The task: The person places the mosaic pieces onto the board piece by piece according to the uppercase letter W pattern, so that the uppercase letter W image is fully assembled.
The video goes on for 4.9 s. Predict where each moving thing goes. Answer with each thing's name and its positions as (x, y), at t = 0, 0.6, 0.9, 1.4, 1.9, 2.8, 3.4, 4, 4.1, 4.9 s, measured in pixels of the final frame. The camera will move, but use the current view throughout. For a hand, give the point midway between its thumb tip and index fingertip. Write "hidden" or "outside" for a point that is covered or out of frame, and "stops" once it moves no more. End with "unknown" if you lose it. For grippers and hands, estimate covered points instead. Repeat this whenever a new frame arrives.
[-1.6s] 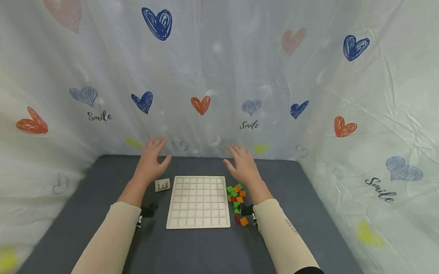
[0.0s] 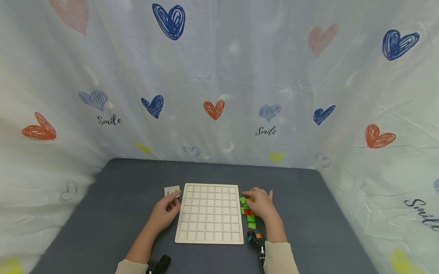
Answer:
green square tile: (243, 200) (243, 200) (243, 200) (246, 190) (234, 191) (225, 203) stops
right hand: (243, 197) (244, 199) (245, 198) (247, 192) (234, 193) (227, 202) (226, 203) (225, 203) (225, 203) (245, 189)

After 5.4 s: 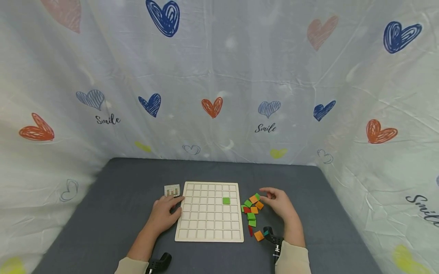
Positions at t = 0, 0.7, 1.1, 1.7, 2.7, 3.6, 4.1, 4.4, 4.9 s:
orange square tile: (259, 205) (259, 203) (263, 200) (266, 189) (230, 200) (226, 209) stops
right hand: (258, 195) (261, 207) (265, 203) (267, 192) (232, 202) (229, 210) (227, 208) (227, 206) (240, 194)

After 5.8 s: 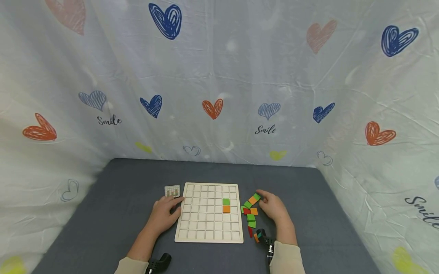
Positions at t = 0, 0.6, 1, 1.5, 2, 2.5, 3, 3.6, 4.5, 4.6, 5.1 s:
green square tile: (257, 197) (257, 198) (259, 198) (263, 193) (247, 197) (230, 208) (227, 218) stops
right hand: (258, 196) (258, 199) (260, 201) (263, 195) (248, 200) (231, 210) (227, 218) (226, 216) (245, 211) stops

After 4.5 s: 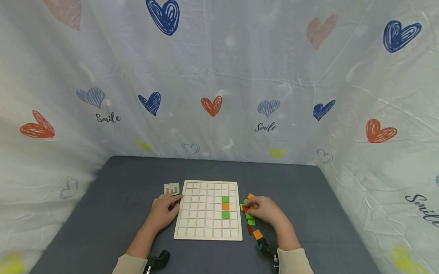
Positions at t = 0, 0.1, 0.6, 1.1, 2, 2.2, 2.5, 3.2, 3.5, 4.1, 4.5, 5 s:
red quarter-circle tile: (246, 209) (246, 208) (245, 206) (244, 204) (243, 206) (244, 205) (239, 204) (225, 222) stops
right hand: (244, 209) (243, 209) (241, 208) (242, 207) (241, 209) (241, 208) (237, 207) (224, 228) (225, 226) (226, 221) (237, 206) (247, 209)

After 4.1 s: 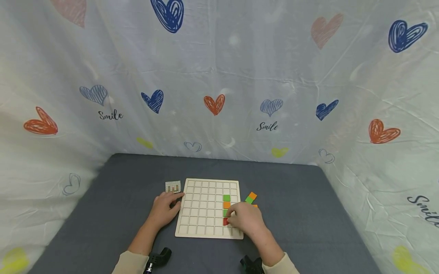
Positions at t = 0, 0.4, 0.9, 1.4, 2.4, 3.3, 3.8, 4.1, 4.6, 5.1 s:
green square tile: (251, 215) (251, 215) (251, 215) (252, 215) (250, 206) (219, 219) stops
right hand: (227, 219) (239, 204) (248, 208) (252, 216) (249, 209) (217, 222) (216, 224) (217, 220) (238, 201) (254, 196)

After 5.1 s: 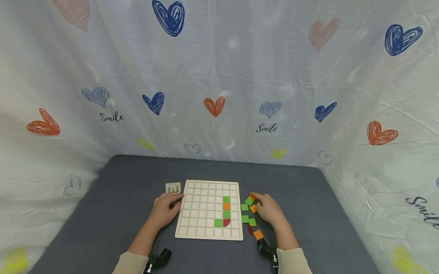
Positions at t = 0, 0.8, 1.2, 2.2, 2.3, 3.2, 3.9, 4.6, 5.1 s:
orange square tile: (252, 197) (262, 202) (261, 199) (245, 196) (242, 198) (212, 219) (210, 222) stops
right hand: (253, 198) (262, 204) (262, 202) (246, 198) (242, 199) (212, 220) (211, 224) (232, 202) (244, 206)

